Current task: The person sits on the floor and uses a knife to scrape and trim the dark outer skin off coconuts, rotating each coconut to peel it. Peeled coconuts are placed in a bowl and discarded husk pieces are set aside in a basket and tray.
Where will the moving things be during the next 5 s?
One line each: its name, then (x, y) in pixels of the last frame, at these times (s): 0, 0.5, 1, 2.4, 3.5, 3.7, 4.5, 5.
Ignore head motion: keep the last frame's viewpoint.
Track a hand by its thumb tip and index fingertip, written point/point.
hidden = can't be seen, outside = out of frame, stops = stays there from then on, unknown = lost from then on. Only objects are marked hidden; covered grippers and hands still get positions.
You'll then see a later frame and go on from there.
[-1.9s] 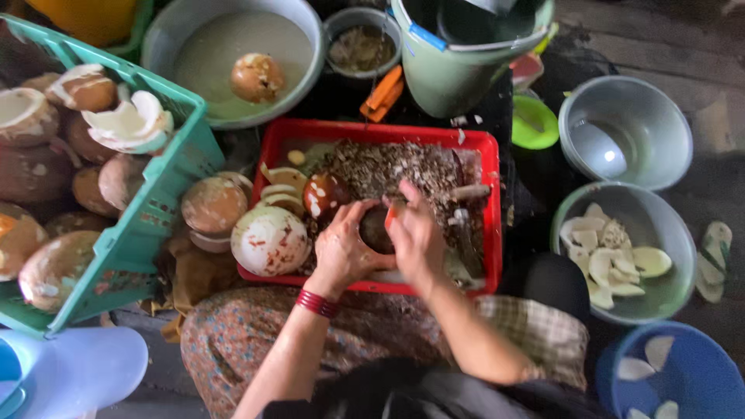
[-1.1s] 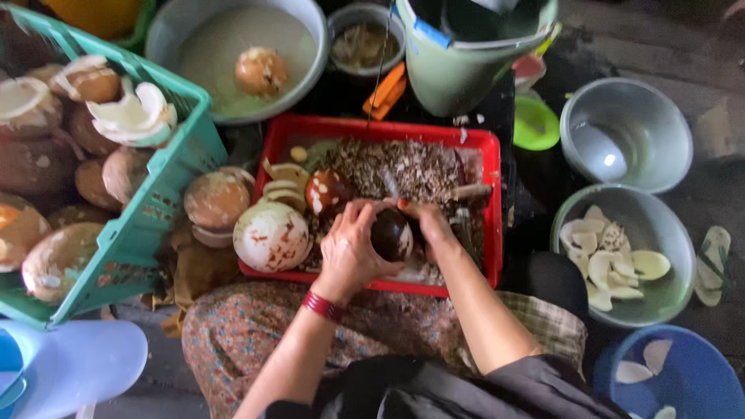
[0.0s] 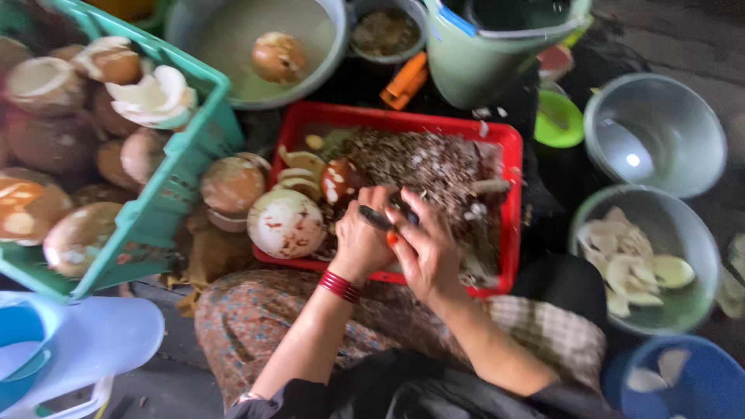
small peeling knife: (378, 220) (404, 177) (401, 176) (404, 189) (409, 188) (397, 197) (389, 203) (395, 194)
left hand: (410, 237)/(393, 184) (412, 249)/(396, 189) (408, 252)/(388, 193) (416, 257)/(398, 193) (416, 247)/(389, 185) (412, 249)/(390, 191) (405, 239)/(388, 185) (411, 258)/(398, 193)
right hand: (411, 214)/(407, 199) (410, 202)/(400, 196) (406, 200)/(396, 194) (410, 202)/(400, 206) (421, 198)/(414, 198) (409, 204)/(403, 198) stops

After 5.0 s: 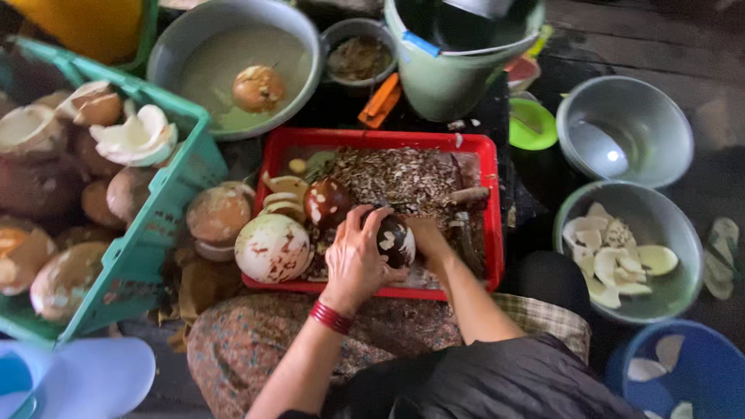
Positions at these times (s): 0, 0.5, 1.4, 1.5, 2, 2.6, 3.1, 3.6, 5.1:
partly peeled dark coconut: (390, 242) (390, 238) (392, 242) (394, 240) (381, 227) (393, 239) (391, 237) (384, 229) (394, 236)
small peeling knife: (381, 210) (386, 202) (395, 196) (398, 198) (356, 234) (395, 196) (389, 194) (377, 218) (400, 193)
left hand: (402, 272)/(384, 209) (398, 269)/(379, 210) (402, 275)/(387, 208) (407, 271)/(382, 207) (403, 254)/(383, 199) (406, 274)/(387, 207) (405, 270)/(378, 207) (408, 259)/(382, 202) (407, 269)/(386, 206)
right hand: (397, 221)/(390, 227) (396, 215)/(385, 214) (400, 217)/(386, 219) (402, 214)/(393, 216) (393, 224)/(391, 214) (399, 215)/(390, 218) (398, 214)/(389, 205) (395, 214)/(391, 208) (401, 214)/(388, 215)

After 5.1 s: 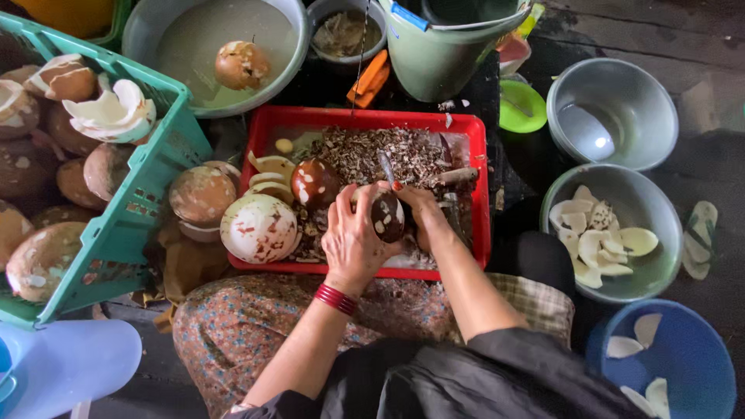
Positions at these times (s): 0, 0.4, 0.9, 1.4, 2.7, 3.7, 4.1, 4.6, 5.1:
small peeling knife: (389, 173) (383, 169) (376, 191) (373, 173) (392, 173) (379, 186) (394, 181) (387, 171) (366, 192)
left hand: (396, 250)/(374, 186) (391, 238)/(370, 183) (395, 234)/(374, 188) (389, 243)/(369, 190) (392, 248)/(349, 190) (390, 244)/(371, 187) (391, 235)/(360, 187) (396, 241)/(370, 191) (395, 240)/(365, 191)
right hand: (389, 195)/(376, 197) (391, 193)/(381, 186) (388, 197)/(383, 189) (382, 199)/(376, 191) (394, 192)/(380, 189) (380, 208)/(374, 199) (394, 194)/(391, 196) (387, 205)/(386, 200) (383, 209)/(380, 200)

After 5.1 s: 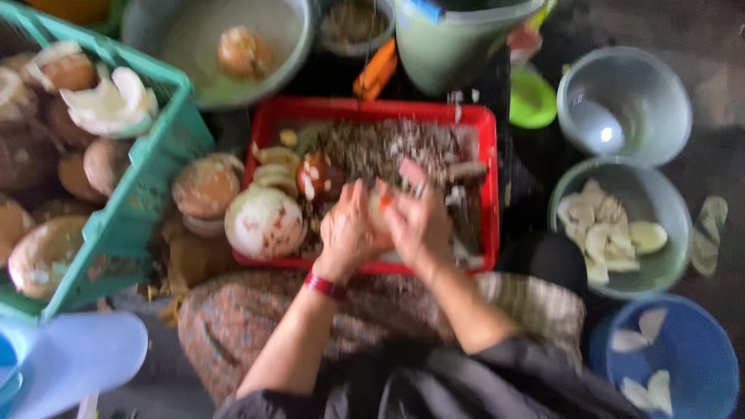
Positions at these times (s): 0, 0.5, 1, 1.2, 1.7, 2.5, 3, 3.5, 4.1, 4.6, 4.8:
small peeling knife: (372, 186) (406, 169) (382, 191) (376, 165) (398, 173) (371, 203) (378, 172) (391, 178) (369, 191) (348, 216) (379, 184)
left hand: (401, 236)/(371, 186) (385, 258)/(386, 191) (389, 240)/(365, 180) (391, 241)/(370, 183) (385, 234)/(374, 184) (394, 237)/(364, 182) (393, 239)/(372, 187) (389, 250)/(380, 189) (396, 239)/(374, 186) (389, 238)/(359, 184) (387, 245)/(362, 191)
right hand: (389, 204)/(386, 194) (404, 185)/(398, 181) (391, 196)/(388, 187) (388, 195)/(382, 186) (397, 192)/(389, 194) (394, 196)/(389, 187) (385, 203)/(377, 192) (391, 196)/(380, 194) (383, 207)/(378, 205) (381, 211)/(379, 205) (383, 200)/(378, 200)

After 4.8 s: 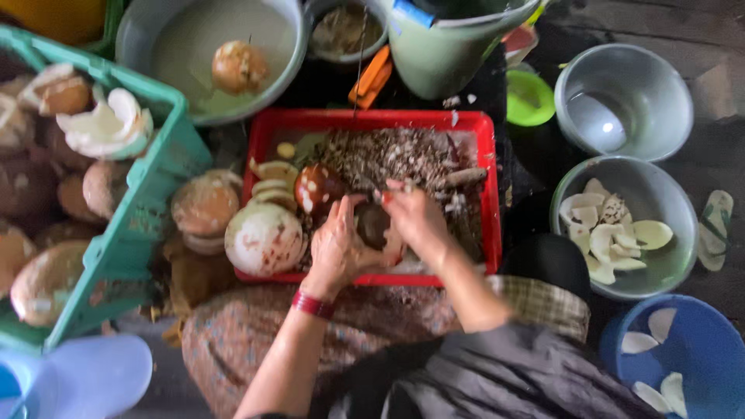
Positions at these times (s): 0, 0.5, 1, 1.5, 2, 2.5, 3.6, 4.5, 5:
small peeling knife: (378, 192) (396, 182) (358, 225) (393, 181) (357, 226) (376, 177) (391, 174) (398, 178) (356, 219)
left hand: (389, 254)/(361, 200) (389, 260)/(360, 179) (392, 249)/(362, 191) (402, 249)/(376, 194) (398, 243)/(370, 189) (393, 260)/(372, 195) (402, 253)/(348, 201) (399, 251)/(366, 194) (390, 226)/(371, 184)
right hand: (382, 208)/(378, 208) (398, 195)/(387, 194) (386, 226)/(383, 219) (402, 203)/(393, 203) (394, 218)/(386, 211) (384, 203)/(378, 209) (395, 197)/(383, 191) (396, 194)/(385, 197) (385, 213)/(382, 205)

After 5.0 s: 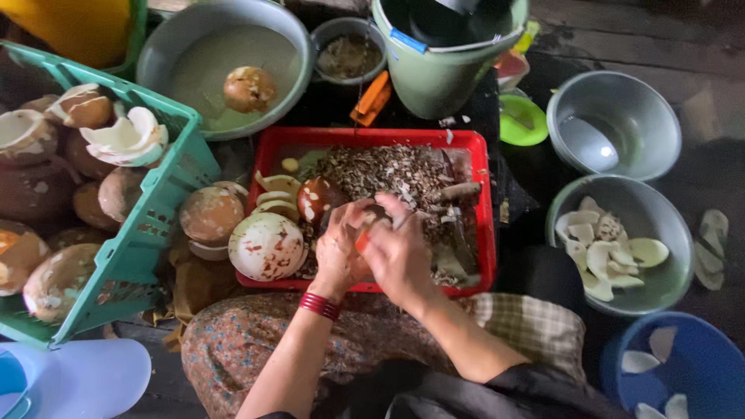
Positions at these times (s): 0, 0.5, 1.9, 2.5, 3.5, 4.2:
small peeling knife: (355, 230) (370, 228) (381, 182) (357, 209) (379, 182) (376, 218)
left hand: (388, 238)/(370, 197) (392, 244)/(364, 191) (398, 250)/(366, 197) (397, 245)/(372, 201) (396, 251)/(373, 200) (384, 241)/(369, 193)
right hand: (383, 225)/(381, 217) (391, 218)/(388, 210) (389, 212)/(381, 213) (388, 211)/(386, 206) (388, 205)/(381, 201) (397, 215)/(400, 204)

